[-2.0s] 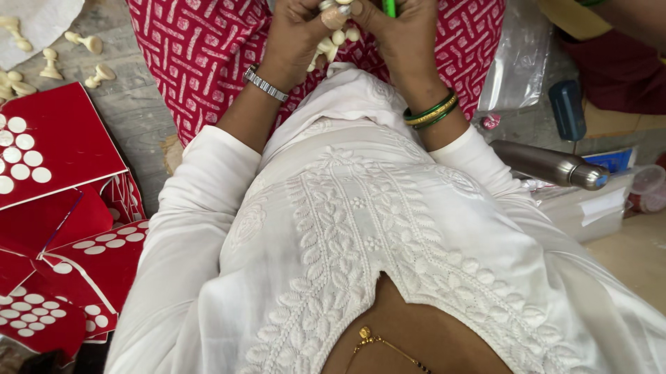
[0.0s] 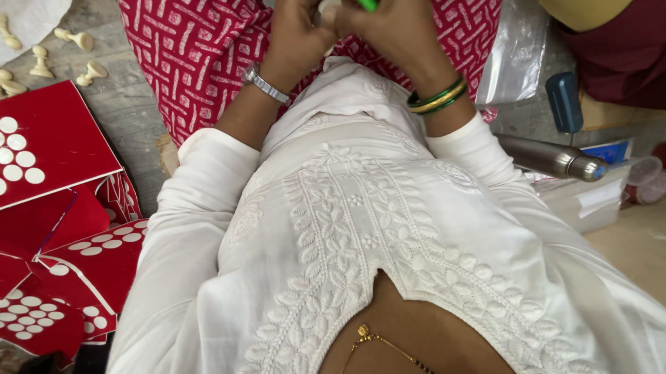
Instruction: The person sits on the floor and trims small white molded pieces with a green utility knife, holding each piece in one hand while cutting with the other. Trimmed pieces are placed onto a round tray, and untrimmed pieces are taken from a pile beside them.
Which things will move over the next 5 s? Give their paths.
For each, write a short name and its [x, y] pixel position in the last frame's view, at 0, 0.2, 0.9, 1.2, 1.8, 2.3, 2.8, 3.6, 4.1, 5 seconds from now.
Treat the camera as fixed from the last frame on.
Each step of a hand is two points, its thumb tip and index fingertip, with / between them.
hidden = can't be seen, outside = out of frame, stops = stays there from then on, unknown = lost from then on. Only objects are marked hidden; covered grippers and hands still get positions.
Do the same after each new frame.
green utility knife: [367, 4] [369, 5] outside outside outside outside [374, 1] [385, 3] outside outside
bunch of white chess pieces: [326, 15] [320, 17] [319, 29] [313, 24] [311, 27] [302, 8] [302, 21] [322, 41] [312, 36] [308, 22]
left hand: [341, 7]/outside [339, 27]/[336, 4] outside outside outside outside outside [341, 16]/[343, 7] outside outside
right hand: [334, 5]/outside [334, 10]/[338, 2] outside outside outside unknown

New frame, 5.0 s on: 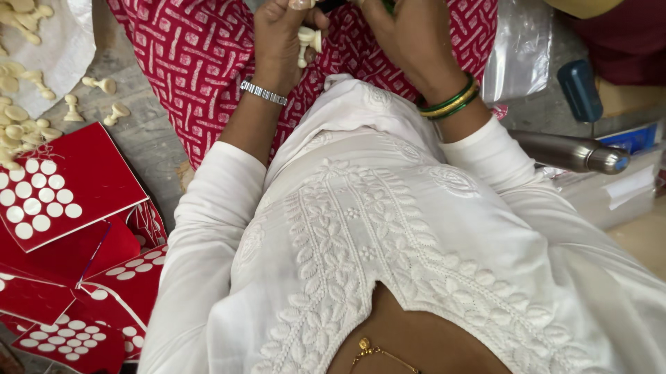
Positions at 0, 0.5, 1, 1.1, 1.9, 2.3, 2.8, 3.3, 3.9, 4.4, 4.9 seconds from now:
green utility knife: [388, 5] [361, 16] [337, 25] [331, 27] [370, 19] [339, 31] [343, 2] outside outside hidden hidden
bunch of white chess pieces: [308, 44] [311, 44] [306, 34] [305, 29] [314, 34] [318, 37] [302, 33] [315, 46] [302, 32] [302, 17] [305, 28]
white chess pawn: hidden hidden hidden hidden hidden [306, 50] outside [329, 11] outside hidden hidden
left hand: outside/[316, 5] outside [286, 2]/[300, 8] [294, 1]/[307, 6] outside/[314, 9] [310, 13]/[324, 19] [300, 5]/outside [320, 19]/outside outside/[316, 1] outside outside/[307, 2]

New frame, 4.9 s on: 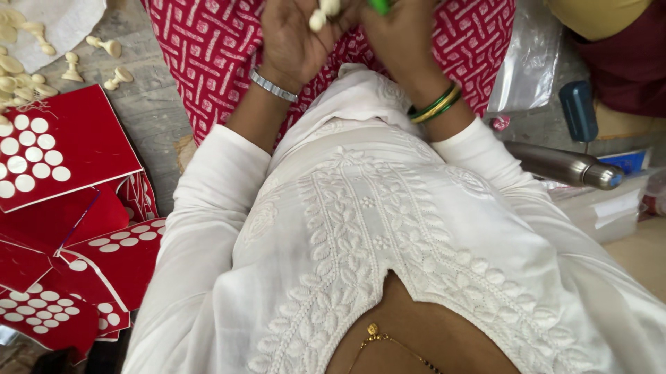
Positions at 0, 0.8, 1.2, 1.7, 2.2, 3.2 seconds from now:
left hand: outside [342, 3]/outside [348, 6]/outside outside stops

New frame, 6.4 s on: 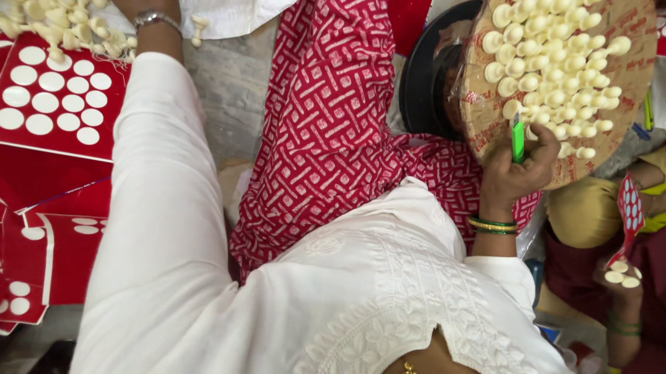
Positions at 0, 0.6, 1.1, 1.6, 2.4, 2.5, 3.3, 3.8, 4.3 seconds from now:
green utility knife: [517, 140] [504, 137] [503, 125] [518, 130] [419, 156] [464, 156] [499, 145] [483, 145] [453, 140]
bunch of white chess pieces: hidden hidden hidden hidden [397, 136] [406, 143] [407, 159] [393, 138] [402, 132]
white chess pawn: hidden hidden hidden hidden hidden hidden [444, 142] [429, 115] hidden
right hand: [512, 134]/[533, 127] [502, 137]/[527, 122] [500, 121]/[522, 112] [502, 113]/[497, 101] [408, 149]/[417, 137] [435, 143]/[436, 139] [460, 142]/[456, 138] [469, 138]/[471, 132] [450, 153]/[462, 134]

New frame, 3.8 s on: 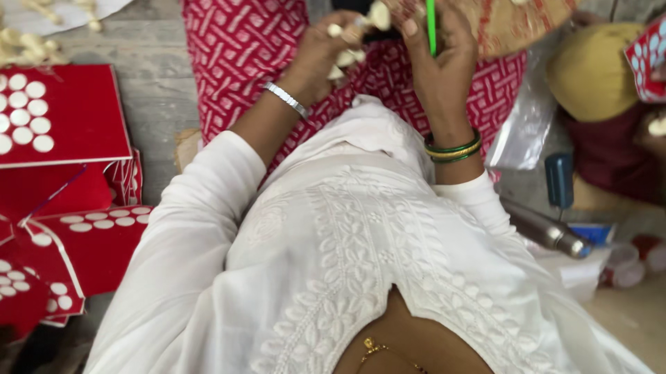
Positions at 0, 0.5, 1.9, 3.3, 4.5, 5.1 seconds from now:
green utility knife: [431, 26] [395, 33] [422, 56] [418, 57] [421, 36] [407, 48]
white chess pawn: hidden hidden hidden [382, 53] [389, 25] [375, 32]
left hand: [360, 30]/[362, 27] [360, 14]/[360, 26] [338, 13]/[354, 32] [369, 52]/[370, 47] [368, 39]/[371, 35] [370, 34]/[367, 40]
right hand: [410, 23]/[414, 15] [399, 51]/[403, 21] [399, 39]/[401, 45] [381, 57]/[388, 50] [398, 34]/[404, 23] [414, 64]/[412, 35]

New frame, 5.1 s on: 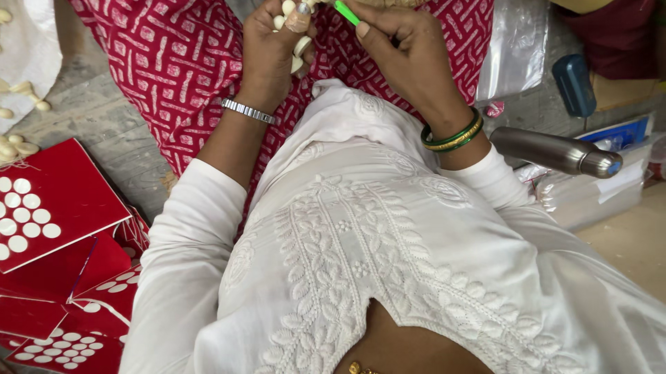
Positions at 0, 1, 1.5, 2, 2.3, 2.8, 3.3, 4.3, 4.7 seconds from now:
green utility knife: [347, 12] hidden hidden outside [314, 32] [282, 40] [264, 58] [378, 15] [358, 20]
bunch of white chess pieces: [295, 42] [283, 37] [284, 43] [282, 46] [298, 58] [281, 70] [274, 81] [296, 58] [299, 61]
left hand: [305, 8]/[306, 15] outside [278, 5]/outside outside [293, 6]/[312, 12] [274, 13]/[295, 24] [264, 16]/[281, 17] [304, 28]/[310, 27] [301, 23]/[317, 29]

